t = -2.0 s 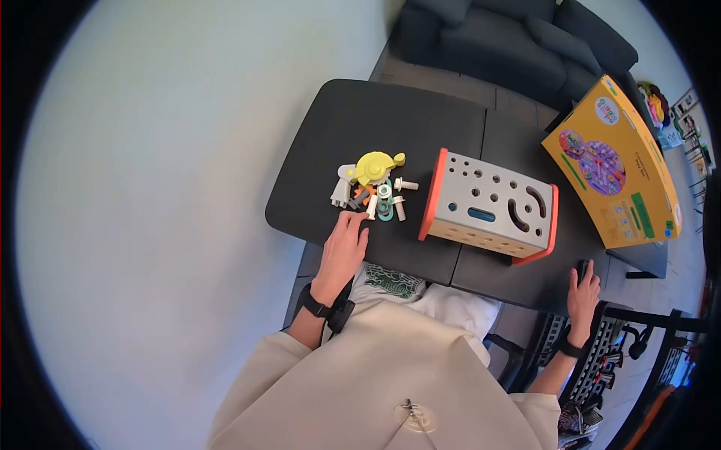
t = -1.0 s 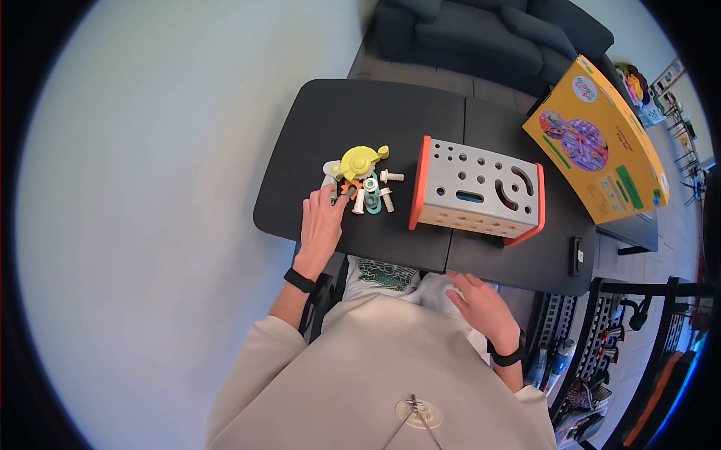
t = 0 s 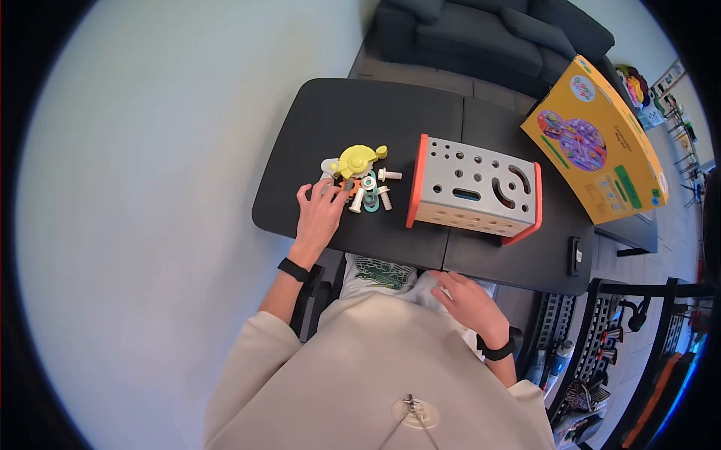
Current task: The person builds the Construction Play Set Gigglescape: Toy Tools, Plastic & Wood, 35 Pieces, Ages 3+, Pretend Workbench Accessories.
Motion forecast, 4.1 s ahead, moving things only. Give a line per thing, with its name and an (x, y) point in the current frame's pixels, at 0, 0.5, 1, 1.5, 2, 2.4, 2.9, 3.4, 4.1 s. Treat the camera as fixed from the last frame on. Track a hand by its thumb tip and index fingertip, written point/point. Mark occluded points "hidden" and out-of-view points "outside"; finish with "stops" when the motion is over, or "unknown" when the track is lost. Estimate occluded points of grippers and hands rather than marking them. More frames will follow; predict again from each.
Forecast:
wooden toy toolbox with orange ends: (474, 189) (474, 189) (474, 189) (474, 189) (474, 189) (476, 190) (484, 174) (459, 231) (466, 219)
gray toy bolt: (341, 189) (442, 245) (487, 236) (491, 237) (493, 229) (493, 225) (520, 220) (500, 231) (480, 242)
left hand: (337, 201)/(345, 190) (429, 260)/(429, 246) (460, 258)/(469, 235) (410, 240)/(415, 222) (411, 235)/(402, 205) (413, 229)/(407, 197) (421, 197)/(429, 162) (513, 173)/(515, 155) (510, 157)/(502, 153)
right hand: (437, 289)/(435, 272) (442, 267)/(448, 247) (486, 253)/(492, 241) (490, 252)/(497, 240) (494, 241)/(509, 223) (497, 227)/(538, 195) (523, 222)/(545, 203) (503, 245)/(473, 265) (483, 254)/(489, 254)

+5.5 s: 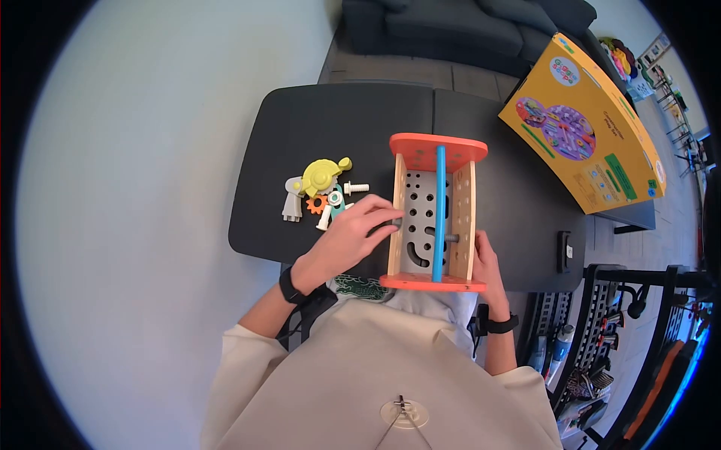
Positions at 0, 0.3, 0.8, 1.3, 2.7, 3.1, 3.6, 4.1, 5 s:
wooden toy toolbox with orange ends: (435, 214) (433, 214) (429, 214) (427, 214) (424, 213) stops
gray toy nut: (398, 222) (428, 211) hidden hidden (438, 234) stops
left hand: (392, 227)/(399, 209) (417, 227)/(426, 214) (416, 231)/(424, 225) (420, 228)/(424, 224) (434, 243)/(426, 232) (434, 242)/(425, 229) (435, 243)/(424, 232) (432, 244)/(421, 233) (434, 238)/(427, 226)

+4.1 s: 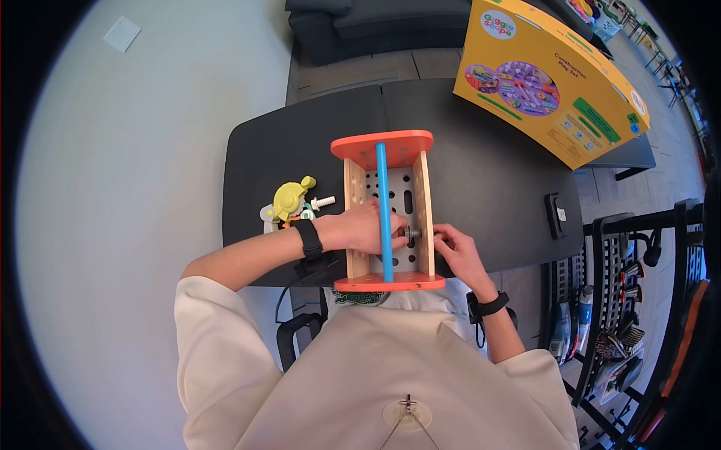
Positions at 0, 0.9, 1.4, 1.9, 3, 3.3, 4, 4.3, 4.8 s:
left hand: (403, 241)/(391, 233) (405, 234)/(397, 224) (404, 235)/(397, 224) (410, 233)/(397, 228) (409, 234)/(401, 223) (409, 233)/(399, 223) (415, 232)/(407, 219) (415, 234)/(407, 224) (414, 232)/(404, 230)

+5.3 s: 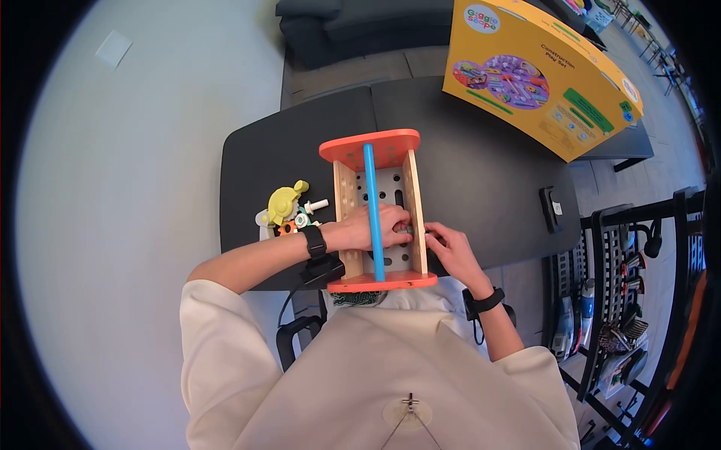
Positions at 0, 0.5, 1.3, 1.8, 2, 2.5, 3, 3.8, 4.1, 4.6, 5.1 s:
wooden toy toolbox with orange ends: (376, 210) (380, 209) (378, 199) (402, 159) (401, 170) (398, 179) stops
gray toy bolt: (408, 229) (404, 233) (422, 220) (440, 207) (426, 211) (421, 219) (416, 226) stops
orange toy gear: (287, 228) (287, 228) (287, 228) (287, 228) (287, 228) (287, 228) (290, 236) (310, 258) (314, 258) (342, 261) (372, 251)
long white toy bolt: hidden hidden hidden (294, 243) (294, 243) (294, 243) (299, 248) (325, 273) (328, 276) (346, 270) (370, 257)
left hand: (407, 236)/(398, 225) (375, 219)/(374, 206) (363, 204)/(360, 211) (365, 224)/(372, 195) (377, 247)/(384, 221) (279, 257)/(279, 241) (299, 258)/(290, 243) (310, 278)/(300, 256) (316, 271)/(298, 250) (342, 273)/(326, 252) (365, 264)/(356, 242)
right hand: (424, 235)/(424, 225) (423, 234)/(423, 227) (405, 221)/(427, 190) (430, 220)/(413, 192) (431, 214)/(397, 203) (426, 224)/(392, 214) (386, 272)/(365, 259) (328, 293)/(321, 277) (330, 287)/(324, 269) (347, 277)/(347, 263) (373, 268)/(383, 240)

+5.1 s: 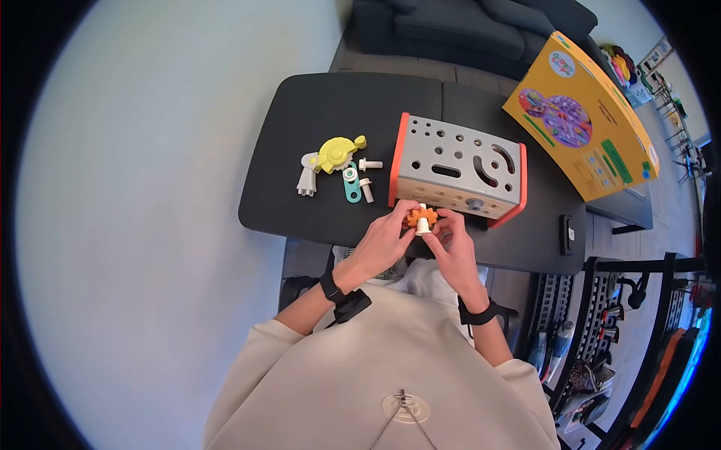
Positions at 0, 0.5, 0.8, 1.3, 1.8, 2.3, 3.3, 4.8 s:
orange toy gear: (422, 218) (431, 220) (431, 218) (431, 215) (436, 209) (439, 201) (440, 197) (444, 194)
long white toy bolt: (422, 222) (433, 207) (435, 207) (434, 205) (438, 205) (439, 208) (440, 203) (443, 201)
left hand: (415, 228)/(415, 203) (418, 221)/(424, 202) (421, 223)/(427, 203) (429, 221)/(440, 168) (435, 218)/(437, 171) (437, 207)/(434, 172) (439, 202)/(434, 172) (363, 192)/(364, 179)
right hand: (422, 233)/(438, 210) (432, 228)/(441, 214) (430, 225)/(439, 211) (432, 223)/(437, 213) (438, 216)/(439, 209) (445, 206)/(427, 204) (447, 202)/(420, 203) (505, 206)/(510, 192)

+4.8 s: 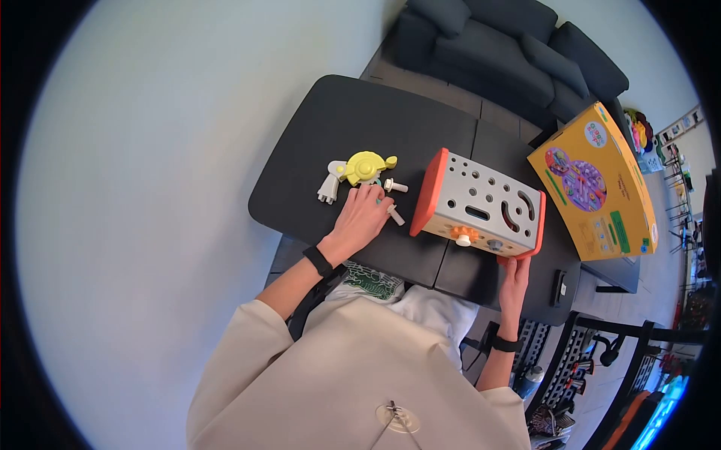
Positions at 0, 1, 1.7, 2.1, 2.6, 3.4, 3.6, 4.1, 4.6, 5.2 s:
wooden toy toolbox with orange ends: (480, 205) (480, 206) (479, 207) (479, 207) (479, 207) (479, 207) (481, 207) (488, 207) (482, 213) (484, 225)
short white toy bolt: (395, 215) (424, 166) (431, 167) (431, 167) (431, 167) (431, 167) hidden hidden hidden hidden
white toy nut: (375, 191) (375, 191) (375, 191) (375, 195) (422, 272) (480, 258) (487, 254) (505, 244) (508, 238) (498, 244)
left hand: (385, 212)/(389, 200) (417, 174)/(416, 158) (369, 196)/(367, 186) (373, 196)/(368, 188) (416, 272)/(421, 262) (428, 209)/(413, 152) (436, 233)/(434, 152) (445, 211)/(449, 143) (450, 196)/(438, 155) (430, 238)/(428, 190)
right hand: (514, 254)/(520, 241) (515, 256)/(522, 243) (501, 268)/(512, 254) (490, 285)/(488, 283) (418, 274)/(423, 266) (486, 258)/(473, 251) (494, 257)/(482, 246) (516, 243)/(500, 232) (518, 236)/(502, 226) (508, 238)/(492, 230)

